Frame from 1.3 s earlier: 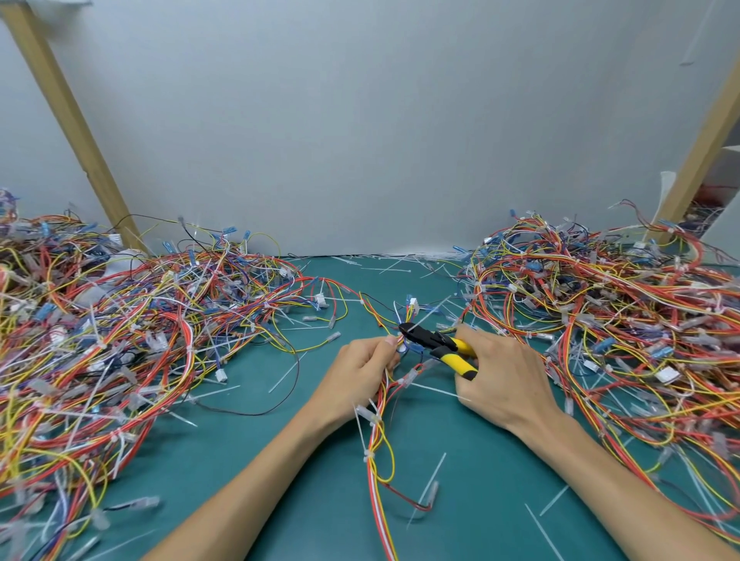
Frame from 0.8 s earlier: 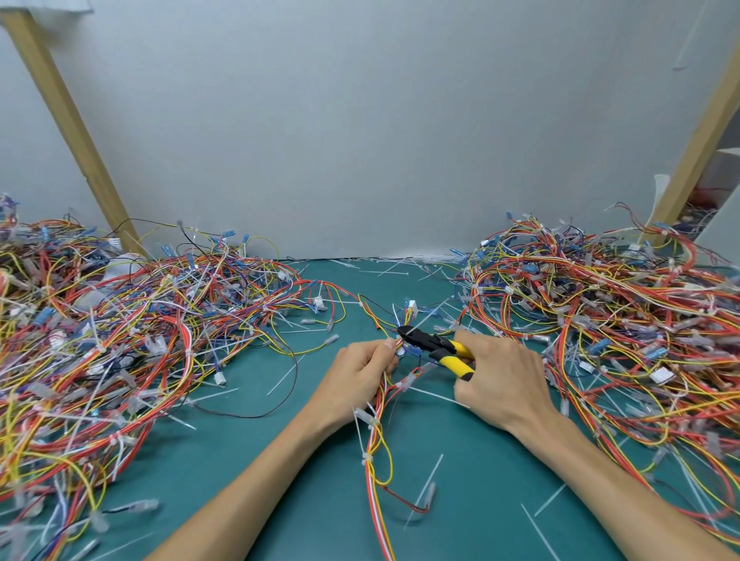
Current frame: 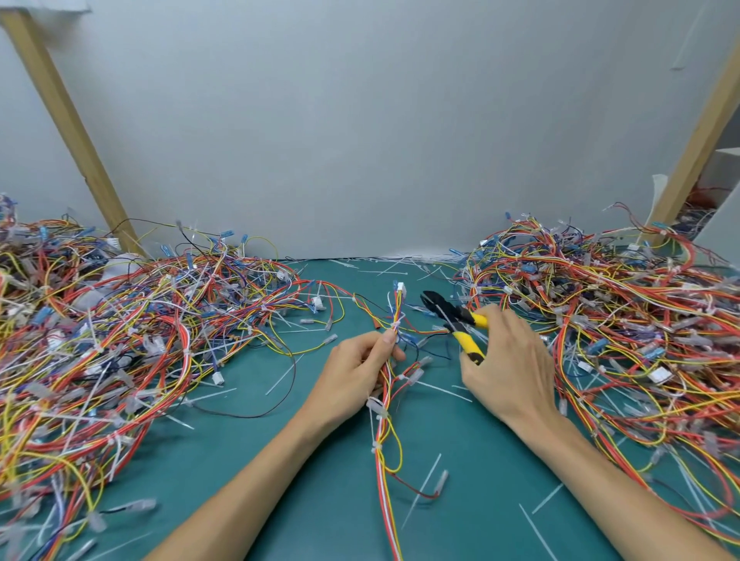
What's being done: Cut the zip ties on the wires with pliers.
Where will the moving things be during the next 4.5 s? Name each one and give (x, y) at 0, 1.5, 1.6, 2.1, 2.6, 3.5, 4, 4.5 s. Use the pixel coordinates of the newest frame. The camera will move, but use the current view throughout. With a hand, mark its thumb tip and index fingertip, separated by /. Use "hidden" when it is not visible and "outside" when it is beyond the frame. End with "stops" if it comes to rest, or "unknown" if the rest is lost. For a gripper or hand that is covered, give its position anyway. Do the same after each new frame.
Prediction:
yellow and black cutting pliers: (454, 319) (491, 307) (486, 307) (475, 313) (479, 311) (459, 321) (460, 324) (441, 337)
red and yellow wire harness: (383, 411) (361, 417) (351, 417) (328, 412) (333, 413) (377, 395) (388, 397) (386, 399)
left hand: (396, 330)/(400, 364) (396, 367)/(385, 350) (377, 371)/(377, 355) (372, 360)/(370, 356) (374, 347)/(361, 347) (381, 332)/(394, 336) (386, 335)/(392, 332) (381, 333)/(385, 334)
right hand: (464, 352)/(474, 325) (477, 337)/(497, 317) (472, 341)/(494, 319) (460, 347)/(481, 312) (463, 345)/(482, 319) (452, 356)/(466, 318) (461, 352)/(479, 353) (451, 368)/(458, 332)

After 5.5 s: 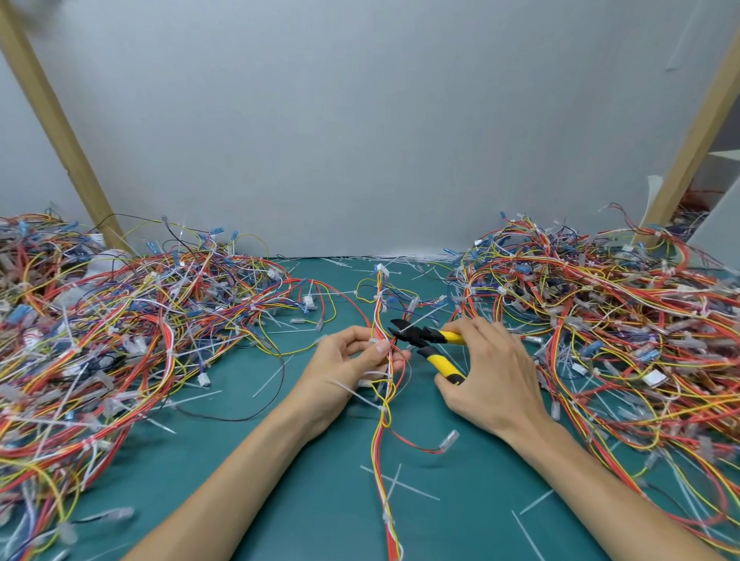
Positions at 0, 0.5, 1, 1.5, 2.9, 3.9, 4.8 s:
red and yellow wire harness: (385, 405) (384, 408) (385, 408) (386, 409) (386, 408) (377, 400) (351, 407)
left hand: (389, 343)/(389, 344) (390, 345)/(390, 345) (391, 346)/(390, 347) (391, 347)/(390, 347) (391, 346)/(390, 347) (389, 348)/(398, 362) (379, 334)/(384, 361)
right hand: (439, 374)/(445, 338) (438, 376)/(445, 350) (440, 374)/(454, 363) (439, 370)/(455, 369) (441, 369)/(454, 366) (438, 358)/(448, 349) (437, 364)/(459, 362)

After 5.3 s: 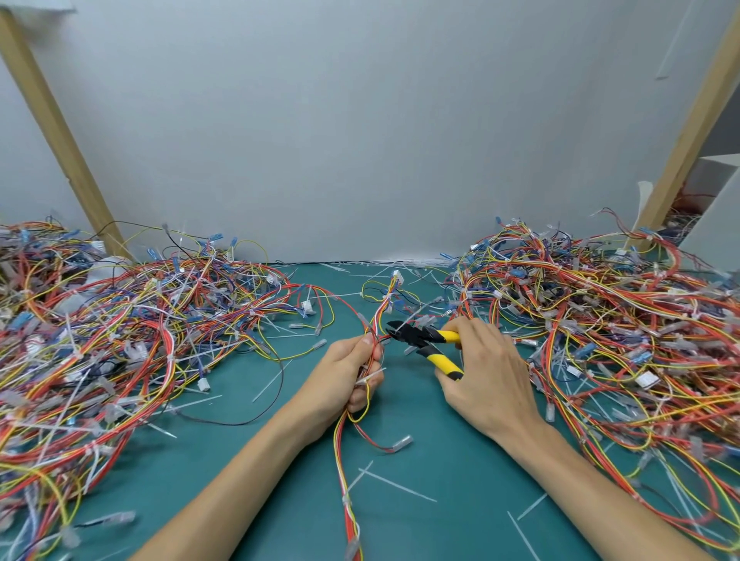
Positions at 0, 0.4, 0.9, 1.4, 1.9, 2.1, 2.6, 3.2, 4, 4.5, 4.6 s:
right hand: (436, 371)/(447, 341) (437, 372)/(448, 346) (437, 368)/(451, 359) (438, 371)/(462, 373) (438, 371)/(458, 372) (439, 371)/(459, 372) (436, 374)/(457, 359) (442, 370)/(467, 371) (464, 379)/(463, 343) (457, 379)/(455, 347) (454, 379)/(454, 347)

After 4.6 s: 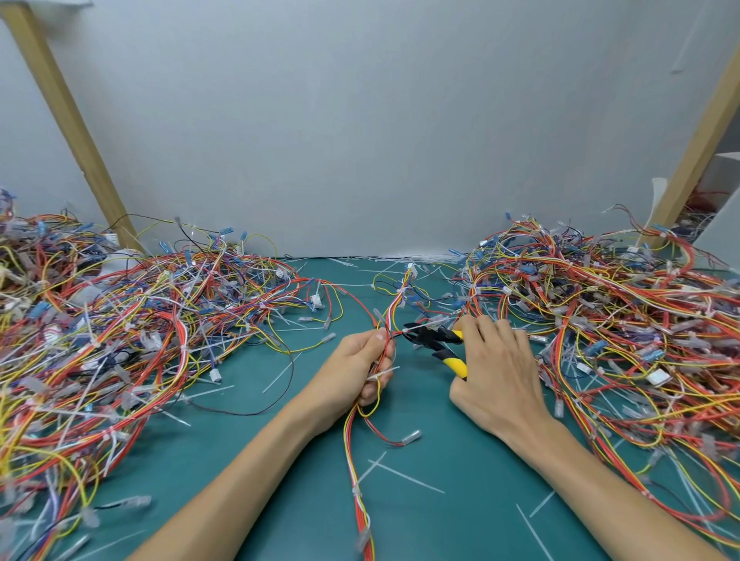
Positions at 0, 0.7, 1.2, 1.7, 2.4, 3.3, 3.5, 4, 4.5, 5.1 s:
yellow and black cutting pliers: (441, 342) (439, 345) (439, 344) (443, 341) (446, 345) (454, 340) (458, 323) (472, 312) (480, 308) (479, 309)
red and yellow wire harness: (356, 405) (357, 408) (356, 408) (380, 414) (378, 416) (382, 414) (386, 407) (404, 401) (400, 373) (375, 379)
left hand: (385, 332)/(390, 358) (390, 334)/(393, 363) (388, 333)/(391, 362) (402, 345)/(404, 366) (402, 342)/(401, 364) (400, 339)/(403, 364) (397, 333)/(408, 361) (411, 373)/(429, 340) (409, 360)/(432, 316) (398, 366)/(398, 358)
right hand: (463, 374)/(463, 342) (455, 373)/(458, 344) (442, 360)/(448, 340) (444, 357)/(466, 354) (447, 363)/(471, 360) (457, 353)/(475, 350) (461, 349)/(483, 322) (469, 348)/(500, 307) (471, 343)/(500, 306) (471, 341)/(499, 308)

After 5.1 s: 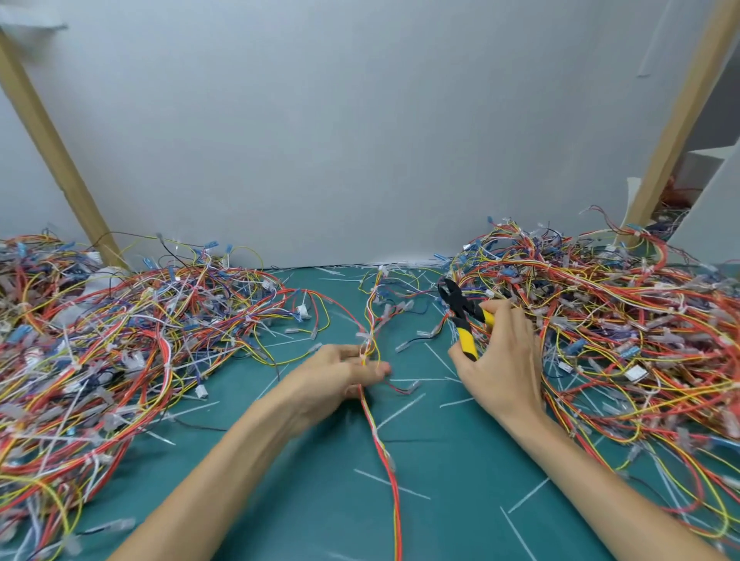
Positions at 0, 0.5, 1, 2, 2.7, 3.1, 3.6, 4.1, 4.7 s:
yellow and black cutting pliers: (461, 313) (472, 307) (510, 298) (413, 322) (403, 344) (398, 349) (395, 351) stops
red and yellow wire harness: (361, 387) (302, 307) (298, 397) (284, 397) stops
left hand: (383, 374)/(383, 365) (353, 273)/(363, 275) (349, 348)/(344, 371) (342, 349)/(333, 368) (339, 348)/(332, 363) (337, 346)/(332, 356) (341, 349)/(335, 361) (347, 353)/(341, 363) (347, 352)/(338, 364)
right hand: (454, 345)/(480, 312) (457, 335)/(486, 309) (490, 299)/(486, 297) (415, 365)/(430, 315) (415, 379)/(422, 336) (411, 386)/(417, 342) (409, 387)/(415, 348) (406, 386)/(412, 349) (404, 382)/(409, 343)

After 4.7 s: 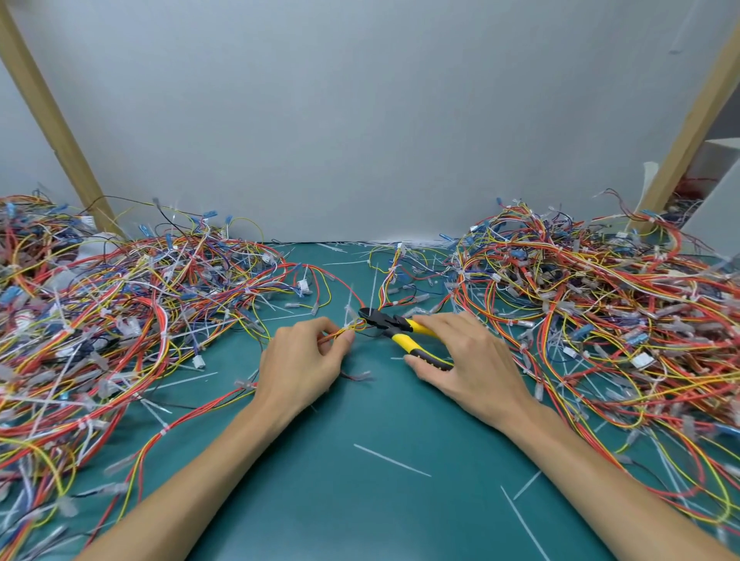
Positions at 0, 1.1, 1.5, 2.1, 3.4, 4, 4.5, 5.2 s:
red and yellow wire harness: (281, 369) (288, 381) stops
right hand: (407, 360)/(413, 321) (402, 358)/(412, 333) (402, 358)/(408, 323) (404, 357)/(410, 326) (406, 354)/(412, 328) (407, 352)/(416, 335) stops

